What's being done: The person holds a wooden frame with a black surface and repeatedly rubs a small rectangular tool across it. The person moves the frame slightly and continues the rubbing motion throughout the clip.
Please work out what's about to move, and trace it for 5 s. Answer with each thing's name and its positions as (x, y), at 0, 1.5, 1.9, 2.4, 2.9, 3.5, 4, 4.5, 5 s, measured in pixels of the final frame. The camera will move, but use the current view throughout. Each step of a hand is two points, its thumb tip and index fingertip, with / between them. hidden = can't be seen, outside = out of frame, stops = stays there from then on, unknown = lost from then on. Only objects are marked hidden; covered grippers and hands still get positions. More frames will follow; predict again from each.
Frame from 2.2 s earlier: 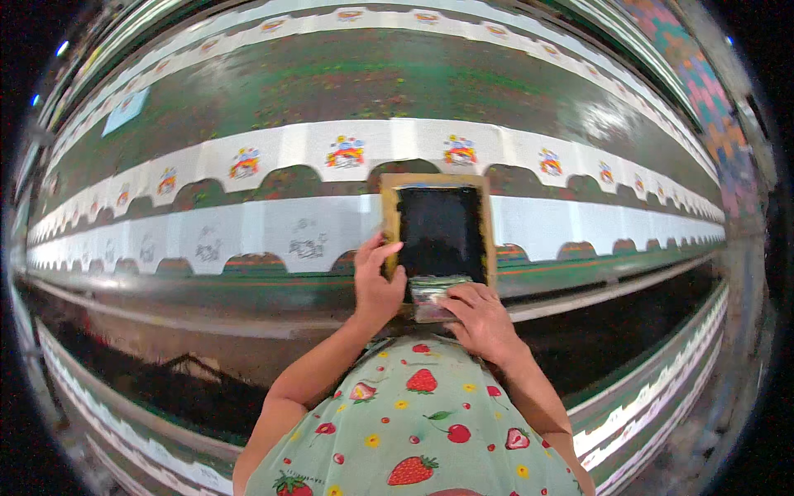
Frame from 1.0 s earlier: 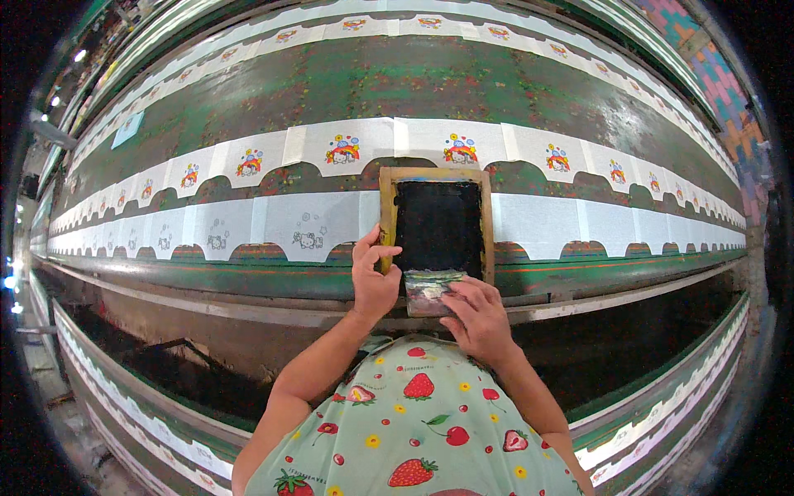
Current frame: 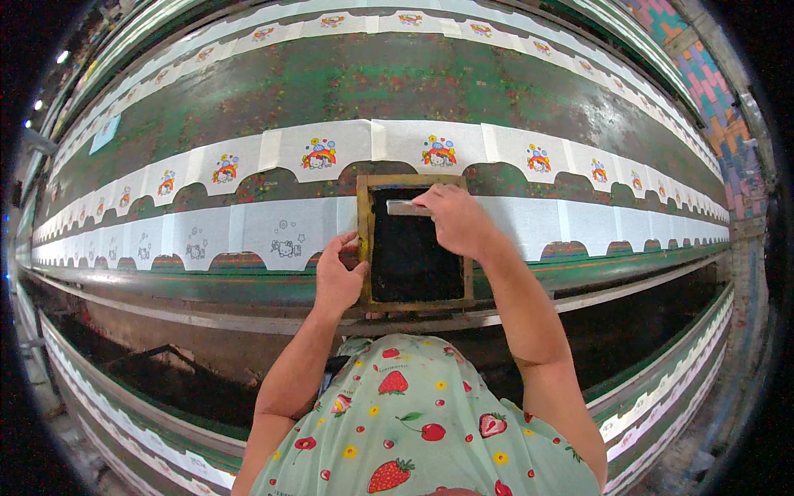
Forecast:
wooden screen-printing frame with black mesh: (416, 244) (437, 237) (505, 235) (516, 237) (519, 239) (520, 238) (519, 236) (534, 235) (589, 235)
small paint-stained rectangular squeegee: (416, 208) (440, 299) (509, 289) (525, 287) (526, 245) (527, 240) (525, 289) (535, 290) (591, 279)
left hand: (364, 265)/(354, 234) (388, 272)/(396, 255) (464, 266)/(474, 251) (478, 264)/(484, 250) (478, 257)/(480, 238) (482, 260)/(483, 239) (481, 261)/(486, 243) (493, 267)/(502, 251) (557, 260)/(566, 247)
right hand: (438, 216)/(420, 205) (486, 359)/(481, 347) (544, 341)/(548, 336) (534, 314)/(536, 297) (548, 247)/(537, 238) (545, 247)/(533, 238) (536, 305)/(529, 291) (564, 296)/(570, 278) (609, 285)/(615, 271)

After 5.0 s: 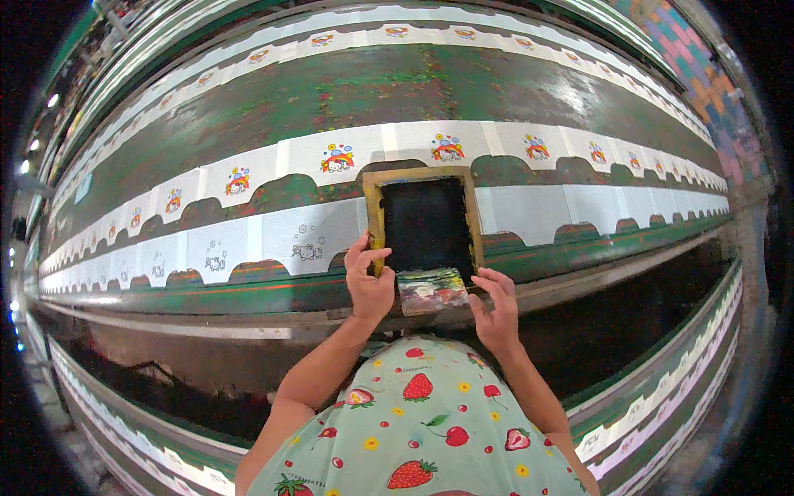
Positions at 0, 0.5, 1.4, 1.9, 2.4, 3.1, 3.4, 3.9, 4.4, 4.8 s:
wooden screen-printing frame with black mesh: (423, 233) (431, 233) (433, 239) (432, 235) (433, 235) (532, 222) stops
small paint-stained rectangular squeegee: (433, 290) (437, 290) (430, 215) (437, 282) (443, 289) (542, 271) (542, 269) (544, 259) (533, 196) (539, 255)
left hand: (384, 269)/(387, 252) (392, 269)/(393, 254) (390, 269)/(383, 244) (387, 267)/(383, 238) (389, 268)/(393, 246) (495, 253)/(503, 237) (492, 252)/(501, 237) (493, 249)/(497, 235) (491, 245)/(497, 226) (492, 247)/(497, 228)
right hand: (470, 297)/(475, 278) (445, 305)/(433, 287) (448, 222)/(430, 212) (448, 298)/(435, 282) (483, 292)/(488, 269) (564, 283)/(568, 265) (550, 288)/(547, 271) (561, 261)/(552, 255) (549, 201)/(533, 192) (553, 265)/(541, 252)

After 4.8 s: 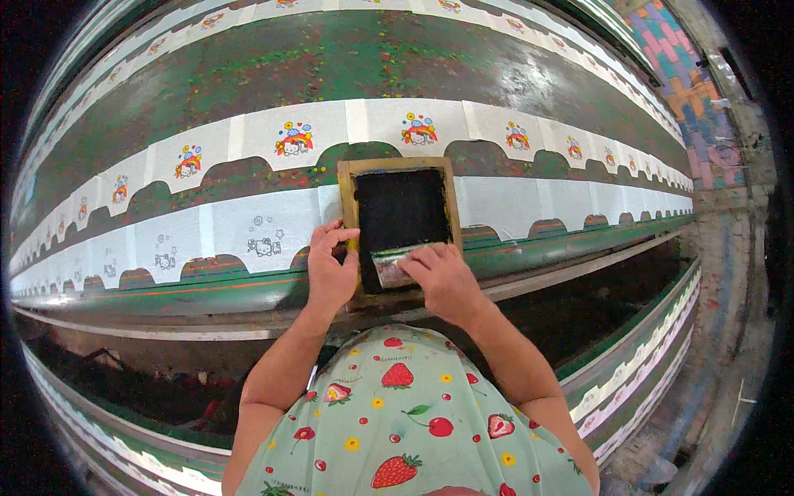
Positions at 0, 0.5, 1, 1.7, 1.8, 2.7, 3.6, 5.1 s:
wooden screen-printing frame with black mesh: (401, 228) (399, 225) (473, 217) (503, 217) (502, 217) (507, 220) (505, 217) (564, 210)
small paint-stained rectangular squeegee: (403, 267) (407, 286) (480, 274) (513, 266) (515, 266) (508, 189) (512, 265) (578, 246)
left hand: (350, 252)/(353, 232) (354, 261)/(356, 237) (432, 251)/(443, 235) (467, 244)/(476, 229) (466, 246)/(474, 230) (466, 243)/(473, 222) (468, 244)/(475, 223) (540, 235)/(546, 221)
right hand: (423, 279)/(405, 264) (421, 307)/(416, 288) (508, 279)/(516, 261) (520, 284)/(517, 269) (522, 282)/(515, 267) (526, 197)/(511, 185) (521, 283)/(515, 268) (587, 253)/(580, 242)

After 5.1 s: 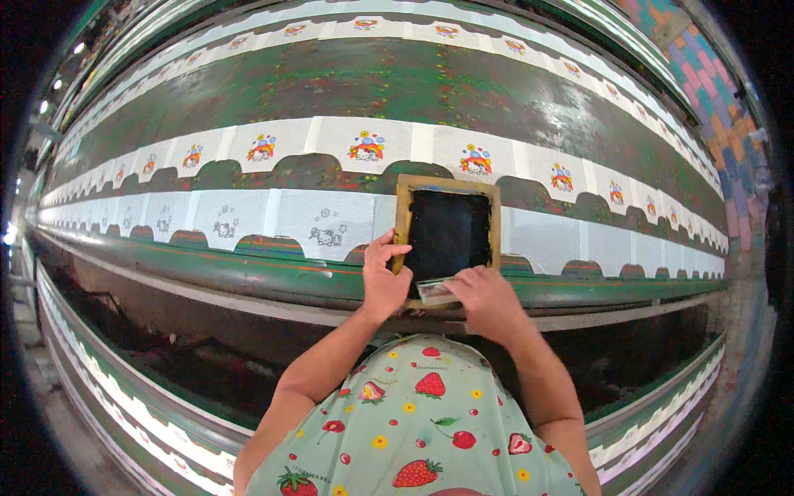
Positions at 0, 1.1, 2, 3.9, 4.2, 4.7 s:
wooden screen-printing frame with black mesh: (447, 242) (447, 244) (499, 244) (542, 257) (541, 253) (556, 252)
small paint-stained rectangular squeegee: (445, 290) (442, 293) (496, 303) (543, 289) (540, 300) (554, 303)
left hand: (403, 267)/(406, 250) (401, 263)/(406, 242) (454, 273)/(466, 258) (503, 276)/(509, 262) (504, 275)/(509, 257) (516, 277)/(529, 261)
right hand: (464, 304)/(449, 286) (455, 315)/(442, 290) (526, 315)/(533, 299) (551, 303)/(543, 285) (546, 317)/(539, 299) (580, 310)/(588, 294)

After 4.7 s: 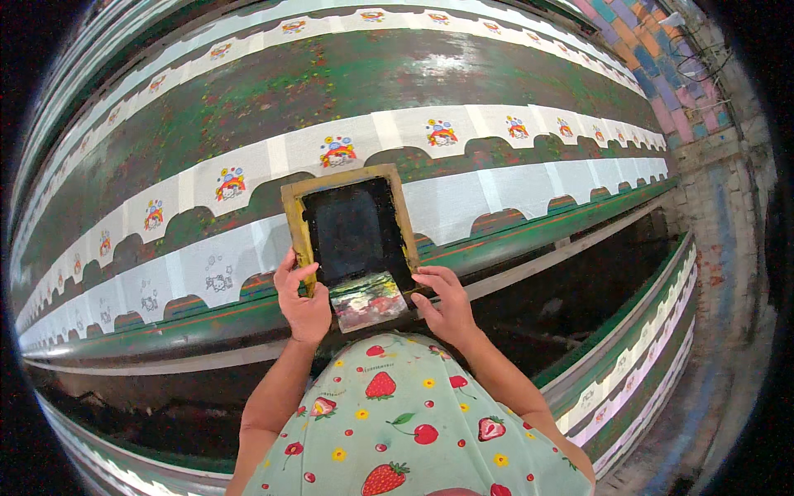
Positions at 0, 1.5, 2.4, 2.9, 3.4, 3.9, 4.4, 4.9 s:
wooden screen-printing frame with black mesh: (351, 242) (446, 220) (445, 218) (447, 216) (515, 200) stops
small paint-stained rectangular squeegee: (367, 301) (441, 179) (458, 265) (462, 269) (527, 244) (541, 239) (528, 188) (531, 204)
left hand: (317, 284)/(314, 265) (409, 247)/(408, 231) (408, 251)/(408, 232) (410, 257)/(415, 237) (485, 233)/(492, 217) (492, 230)/(495, 213) (485, 223)/(483, 208) (491, 224)/(492, 209)
right hand: (414, 298)/(415, 277) (462, 185)/(445, 174) (476, 278)/(459, 263) (498, 269)/(500, 250) (551, 249)/(554, 232) (547, 252)/(542, 239) (540, 189)/(530, 184) (542, 212)/(533, 202)

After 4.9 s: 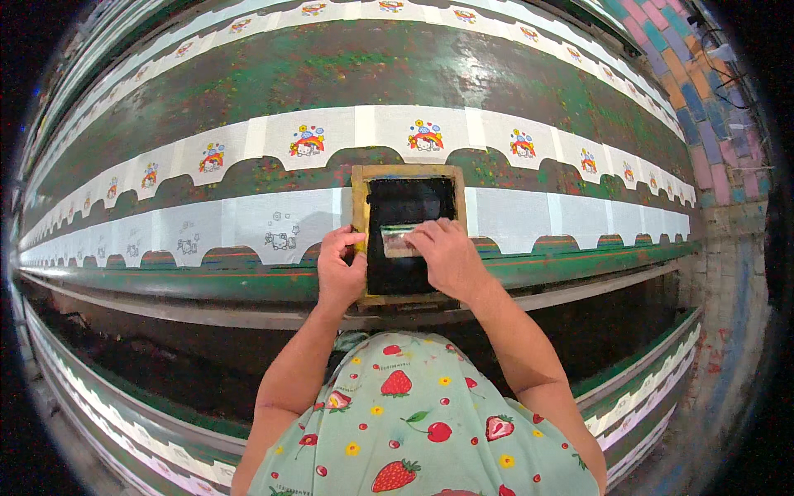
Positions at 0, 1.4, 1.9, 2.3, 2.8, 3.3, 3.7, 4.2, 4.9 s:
wooden screen-printing frame with black mesh: (409, 233) (499, 228) (507, 228) (511, 229) (511, 232) (508, 227) (505, 230) (559, 228) (573, 228)
small paint-stained rectangular squeegee: (409, 239) (501, 282) (515, 280) (522, 262) (515, 202) (516, 267) (516, 281) (562, 273) (587, 269)
left hand: (360, 253)/(361, 235) (454, 256)/(463, 240) (467, 255)/(475, 239) (473, 256)/(480, 243) (473, 259)/(480, 246) (472, 259)/(480, 247) (467, 257)/(474, 242) (524, 253)/(534, 241) (547, 250)/(553, 237)
right hand: (427, 253)/(412, 237) (531, 295)/(538, 277) (523, 296)/(520, 280) (543, 262)/(530, 254) (534, 209)/(518, 197) (531, 278)/(519, 263) (523, 302)/(522, 281) (582, 281)/(586, 265) (588, 287)/(589, 271)

